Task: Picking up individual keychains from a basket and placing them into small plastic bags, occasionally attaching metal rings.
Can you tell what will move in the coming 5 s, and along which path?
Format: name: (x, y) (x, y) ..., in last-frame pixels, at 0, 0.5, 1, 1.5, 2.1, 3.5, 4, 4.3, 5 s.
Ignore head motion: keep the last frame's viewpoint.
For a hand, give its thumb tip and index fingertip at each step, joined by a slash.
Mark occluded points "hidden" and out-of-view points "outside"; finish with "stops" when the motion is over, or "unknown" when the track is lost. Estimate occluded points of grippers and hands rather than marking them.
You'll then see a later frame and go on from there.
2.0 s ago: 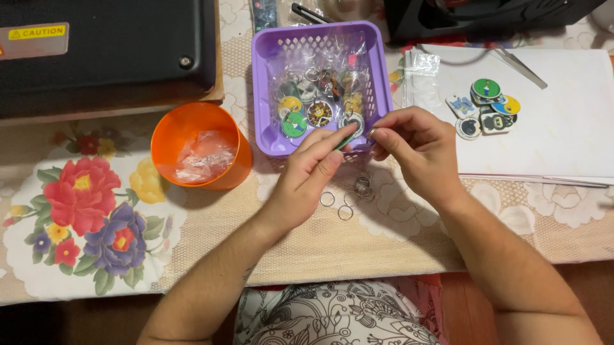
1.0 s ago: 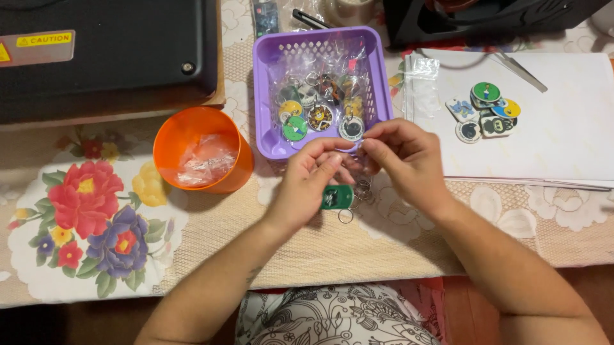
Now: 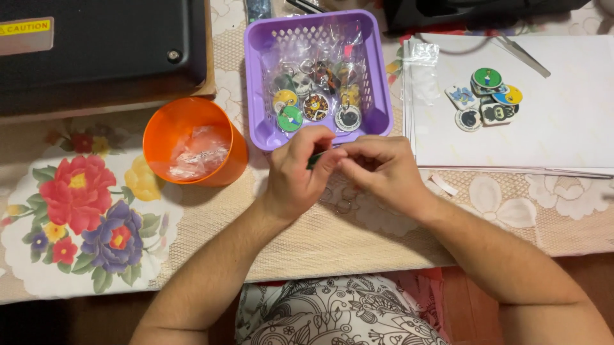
dark green oblong keychain tag: (316, 158) (332, 146) (333, 150) (336, 153) (335, 155) (340, 157) (332, 154) (337, 154) (485, 92)
metal key ring: (335, 147) (359, 132) (350, 144) (351, 144) (352, 145) (354, 145) (353, 149) (355, 148) hidden
left hand: (344, 149)/(333, 136) (342, 147)/(339, 132) (347, 151)/(355, 142) (345, 153)/(353, 152) (344, 155)/(350, 149) (350, 155)/(350, 151) (351, 156)/(345, 148) (352, 157)/(348, 151) (363, 173)/(361, 168)
right hand: (335, 161)/(332, 156) (360, 133)/(360, 119) (353, 140)/(351, 130) (358, 136)/(351, 130) (356, 139)/(348, 136) (355, 138)/(357, 139) (357, 141)/(357, 141) (357, 144)/(351, 136) (482, 55)/(495, 62)

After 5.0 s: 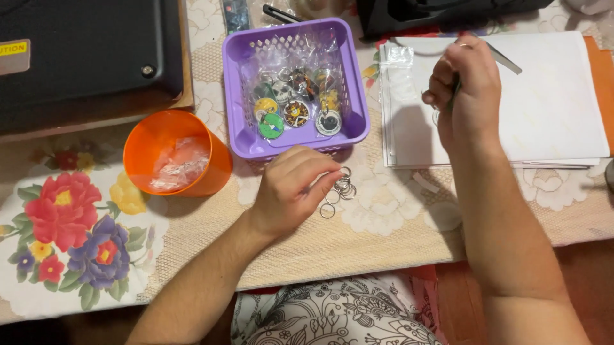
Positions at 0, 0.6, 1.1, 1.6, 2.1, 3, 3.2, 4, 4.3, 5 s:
dark green oblong keychain tag: (454, 91) (437, 72) (364, 160) (378, 108) (359, 153) (328, 177) (320, 179) (326, 114) (292, 123) (300, 122)
metal key ring: hidden hidden hidden hidden (396, 157) hidden hidden hidden hidden (297, 104)
small clear plastic bag: (398, 70) (404, 54) (322, 157) (329, 164) (330, 171) (327, 173) (322, 175) (328, 103) (293, 107) (299, 113)
left hand: (342, 176)/(340, 170) (350, 188)/(349, 187) (316, 150)/(318, 132) (321, 151)/(323, 140) (323, 159)/(325, 155) (327, 157)/(342, 152) (325, 155)/(339, 148) (244, 134)/(254, 109) (236, 141)/(251, 115) (336, 180)/(341, 175)
right hand: (451, 56)/(463, 62) (413, 68)/(420, 61) (322, 161)/(328, 160) (389, 103)/(390, 78) (371, 155)/(385, 142) (329, 170)/(336, 162) (328, 166)/(325, 162) (348, 91)/(352, 80) (301, 96)/(298, 89) (459, 108)/(470, 100)

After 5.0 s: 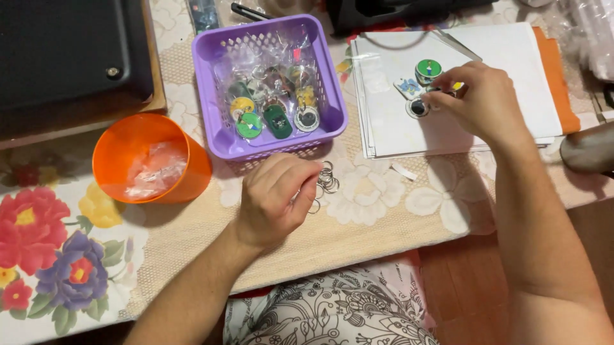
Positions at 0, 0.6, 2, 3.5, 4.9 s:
white and blue rectangular keychain tag: (409, 88) (402, 76) (277, 151) (293, 156) (298, 157)
metal key ring: (286, 194) (286, 194) hidden (312, 152) (315, 151)
left hand: (314, 173)/(319, 168) (312, 167)/(310, 160) (278, 142)/(287, 138) (308, 157)/(308, 142) (303, 162)/(311, 158)
right hand: (425, 97)/(435, 88) (411, 72)/(410, 76) (291, 197)/(296, 182) (316, 145)/(313, 141) (320, 152)/(317, 142)

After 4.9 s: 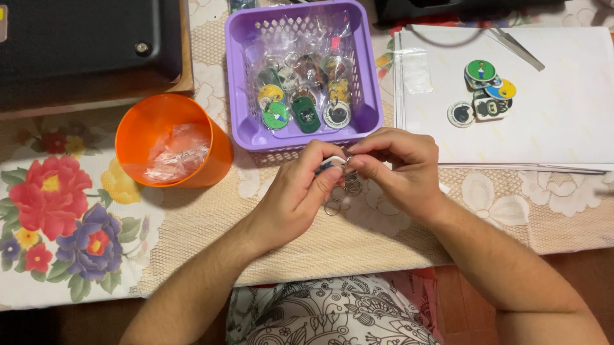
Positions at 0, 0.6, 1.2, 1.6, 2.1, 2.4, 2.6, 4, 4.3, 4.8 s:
white and blue rectangular keychain tag: (329, 164) (328, 165) (333, 191) (335, 180) (341, 175) (347, 177) (328, 165) hidden hidden (383, 173)
metal key ring: (348, 159) (347, 161) (336, 182) (344, 175) (347, 166) (349, 165) (342, 157) hidden hidden hidden
small clear plastic bag: (416, 73) (416, 73) (416, 73) (416, 73) (416, 73) (416, 73) (416, 73) (411, 71) (365, 101) (351, 153)
left hand: (334, 170)/(342, 165) (337, 171)/(342, 162) (335, 197)/(329, 194) (348, 180)/(342, 174) (337, 176)/(343, 170) (342, 179)/(346, 175) (344, 171)/(340, 164) (353, 181)/(358, 176) (348, 173)/(344, 145) (340, 160)/(338, 134)
right hand: (352, 159)/(350, 148) (350, 158)/(349, 154) (341, 170)/(336, 172) (349, 168)/(340, 162) (350, 155)/(339, 152) (350, 157)/(346, 159) (347, 156)/(337, 148) (406, 86)/(408, 82) (410, 98)/(392, 109) (378, 136)/(361, 155)

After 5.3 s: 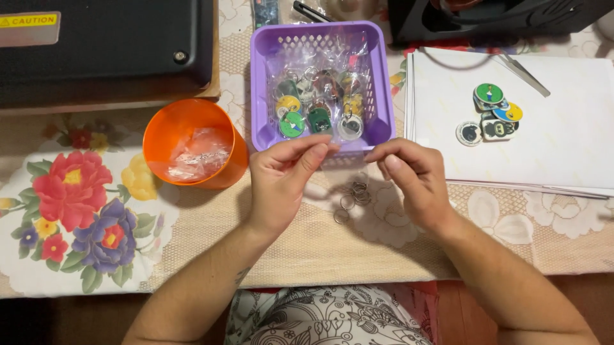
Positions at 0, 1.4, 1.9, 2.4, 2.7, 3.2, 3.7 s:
white and blue rectangular keychain tag: hidden (379, 143) (385, 179) (362, 181) (360, 188) (355, 175) (349, 181)
small clear plastic bag: (342, 168) (351, 168) (349, 180) (349, 190) (349, 194) (352, 172) (347, 182)
left hand: (326, 146)/(327, 135) (343, 164)/(347, 154) (348, 179)/(348, 166) (355, 186)/(362, 170) (356, 179)/(366, 170) (342, 166)/(356, 154) (347, 169)/(358, 157)
right hand: (386, 155)/(364, 157) (389, 143)/(381, 141) (398, 181)/(412, 168) (365, 191)/(366, 172) (368, 196)/(365, 165) (375, 197)/(380, 152) (364, 182)/(369, 174)

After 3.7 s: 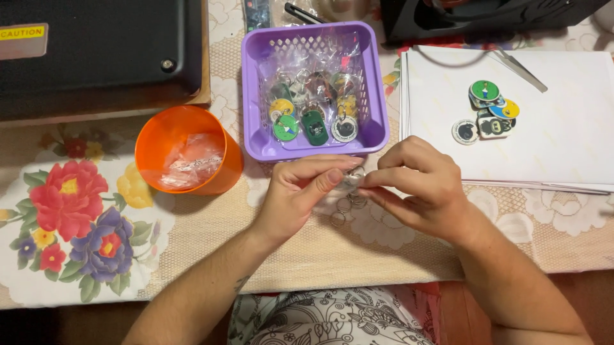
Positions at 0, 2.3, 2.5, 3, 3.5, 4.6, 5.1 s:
white and blue rectangular keychain tag: (345, 186) (327, 131) stops
small clear plastic bag: (343, 187) (326, 118) stops
steel mug of herbal tea with straw: hidden outside outside (500, 262) outside outside outside
left hand: (342, 175)/(354, 162) (363, 195)/(363, 182) (365, 199)/(364, 180) (359, 196)/(363, 177) (348, 188)/(348, 187) (167, 155)/(183, 152) (192, 141)/(208, 144)
right hand: (360, 187)/(364, 179) outside outside outside/(578, 311) outside outside outside

